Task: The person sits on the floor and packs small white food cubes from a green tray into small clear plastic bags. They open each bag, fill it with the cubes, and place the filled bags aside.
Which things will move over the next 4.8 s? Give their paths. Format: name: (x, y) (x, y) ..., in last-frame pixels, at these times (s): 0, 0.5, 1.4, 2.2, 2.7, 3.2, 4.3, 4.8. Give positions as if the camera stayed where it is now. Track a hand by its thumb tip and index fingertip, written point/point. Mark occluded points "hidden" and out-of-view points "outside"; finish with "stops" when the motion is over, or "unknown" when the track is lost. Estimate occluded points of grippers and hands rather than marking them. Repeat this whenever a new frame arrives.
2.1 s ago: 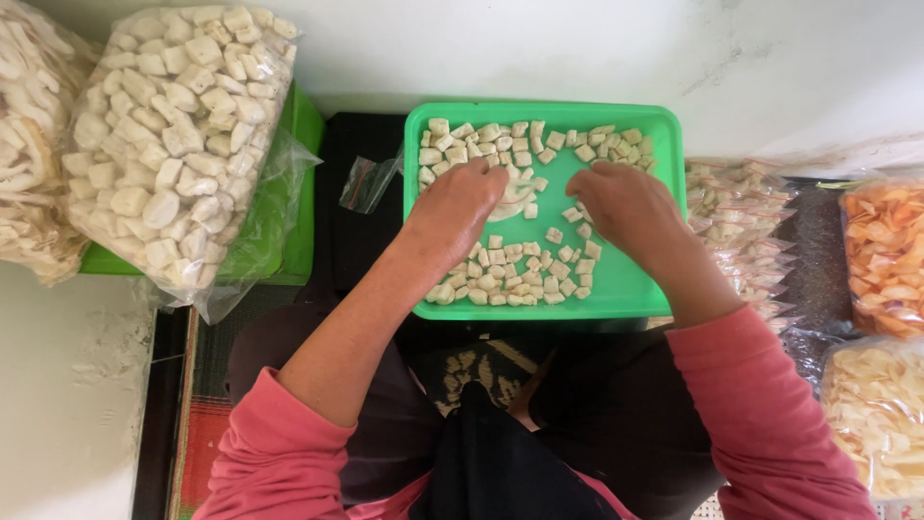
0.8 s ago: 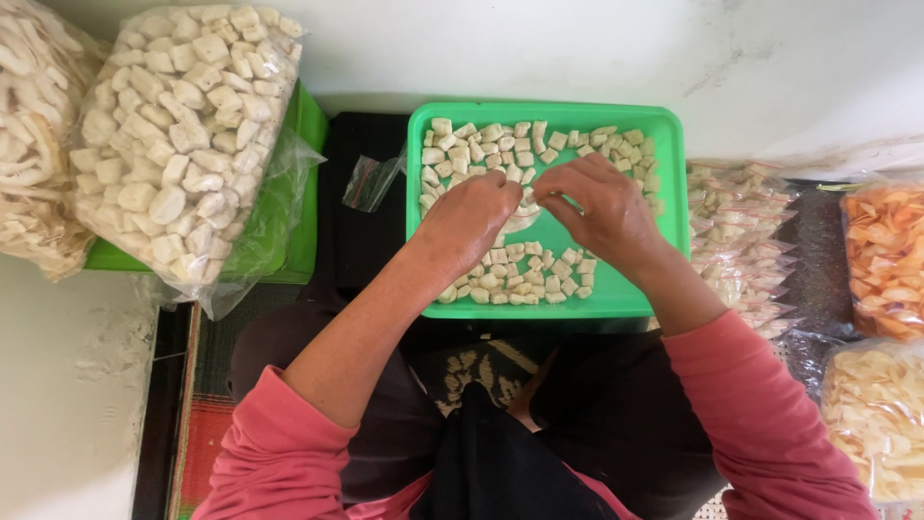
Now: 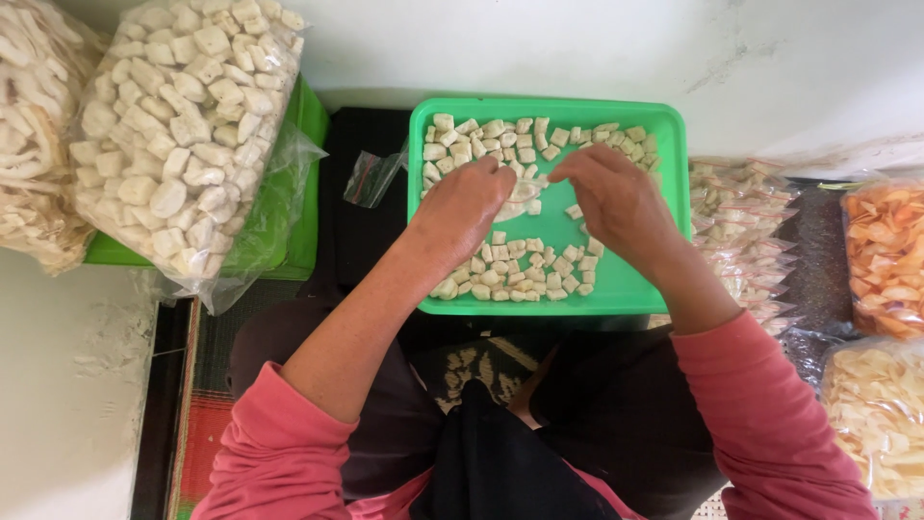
small clear zip bag: (520, 194) (508, 184) (517, 218) (501, 173) (501, 176) (502, 182) (515, 218) (527, 219)
left hand: (479, 198)/(492, 202) (474, 190)/(482, 192) (495, 205)/(502, 214) (479, 181)/(479, 183) (483, 183)/(481, 182) (481, 187)/(479, 187) (506, 208)/(506, 210) (519, 208)/(520, 198)
right hand: (571, 177)/(544, 182) (538, 249)/(529, 234) (534, 207)/(537, 200) (554, 196)/(539, 198) (504, 245)/(500, 233) (512, 243)/(501, 226) (546, 204)/(529, 207) (543, 205)/(541, 204)

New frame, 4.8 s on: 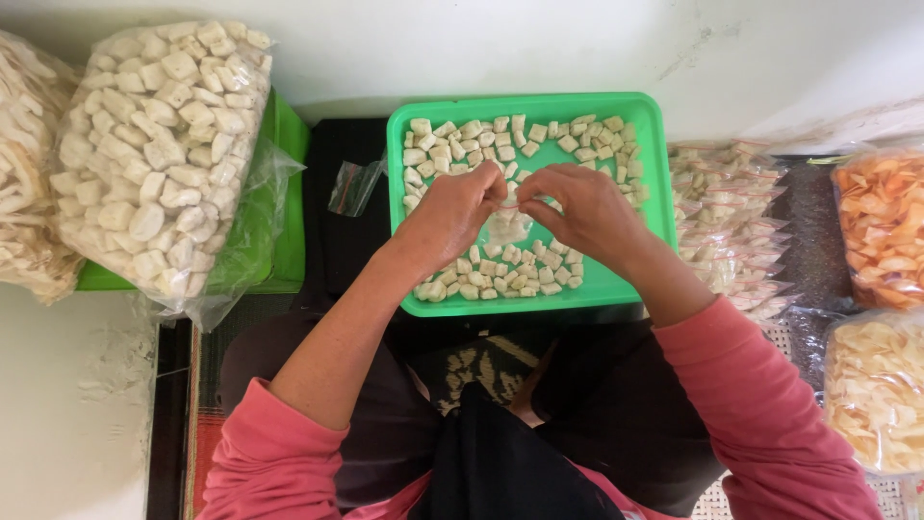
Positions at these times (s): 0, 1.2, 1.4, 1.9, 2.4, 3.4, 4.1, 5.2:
small clear zip bag: (507, 221) (804, 194) (806, 230) hidden hidden hidden hidden hidden
small clear zip bag: (354, 188) (354, 188) (354, 188) (354, 188) (354, 188) (429, 74) (512, 121) (547, 187)
left hand: (498, 210)/(498, 200) (393, 129)/(401, 105) (385, 145)/(391, 118) (388, 160)/(397, 136) (358, 188)/(351, 148) (384, 92)/(402, 84) (498, 103)/(492, 85) (521, 180)/(514, 163)
right hand: (523, 206)/(520, 205) (847, 194)/(841, 195) (840, 224)/(831, 221) (794, 205)/(783, 208) (791, 192)/(776, 175) (763, 36)/(755, 30) (528, 117)/(529, 116) (555, 148)/(548, 138)

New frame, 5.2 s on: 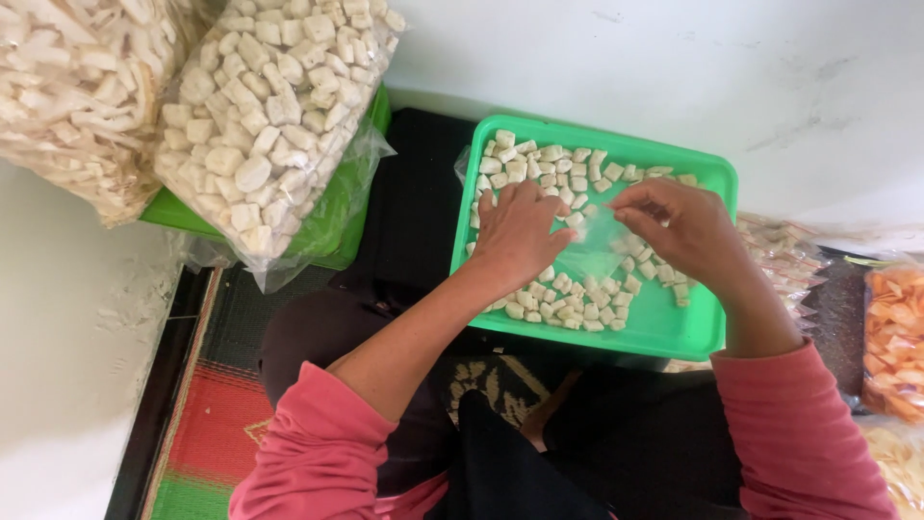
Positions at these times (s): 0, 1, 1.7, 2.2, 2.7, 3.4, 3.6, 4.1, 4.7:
small clear zip bag: (592, 243) (598, 238) (584, 251) (586, 249) (593, 240) (608, 215) (592, 229) (599, 231) (593, 246)
left hand: (574, 234)/(569, 214) (592, 249)/(576, 238) (600, 246)/(576, 235) (611, 247)/(602, 229) (594, 240)/(586, 238) (594, 258)/(581, 233) (596, 226)/(597, 209) (580, 223)/(578, 228) (581, 242)/(599, 221)
right hand: (618, 214)/(614, 203) (620, 211)/(611, 199) (607, 239)/(603, 222) (617, 239)/(617, 233) (607, 254)/(606, 246) (639, 228)/(640, 226) (624, 238)/(622, 235) (603, 234)/(591, 220) (610, 241)/(601, 240)

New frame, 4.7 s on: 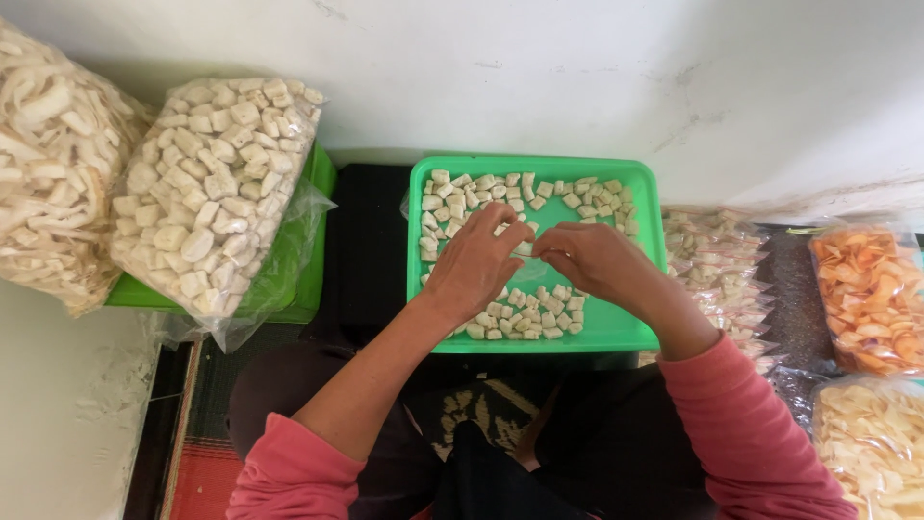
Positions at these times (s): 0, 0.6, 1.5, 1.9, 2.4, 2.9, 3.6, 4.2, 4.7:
small clear zip bag: (528, 263) (532, 270) (516, 234) (519, 236) (517, 231) (521, 235) (517, 242) (524, 232) (524, 232)
small white food cube: hidden hidden (559, 234) (554, 231) (546, 227) (537, 221) hidden hidden hidden
left hand: (518, 261)/(529, 240) (512, 260)/(511, 260) (482, 239)/(484, 245) (478, 241)/(488, 248) (480, 242)/(492, 248) (485, 245)/(499, 248) (493, 241)/(503, 247) (505, 242)/(497, 245) (505, 242)/(496, 246)
right hand: (543, 256)/(537, 256) (555, 251)/(544, 250) (579, 243)/(563, 234) (547, 257)/(544, 250) (544, 268)/(541, 257) (541, 231)/(542, 213) (545, 235)/(528, 239) (587, 213)/(563, 210) (556, 235)/(557, 227)

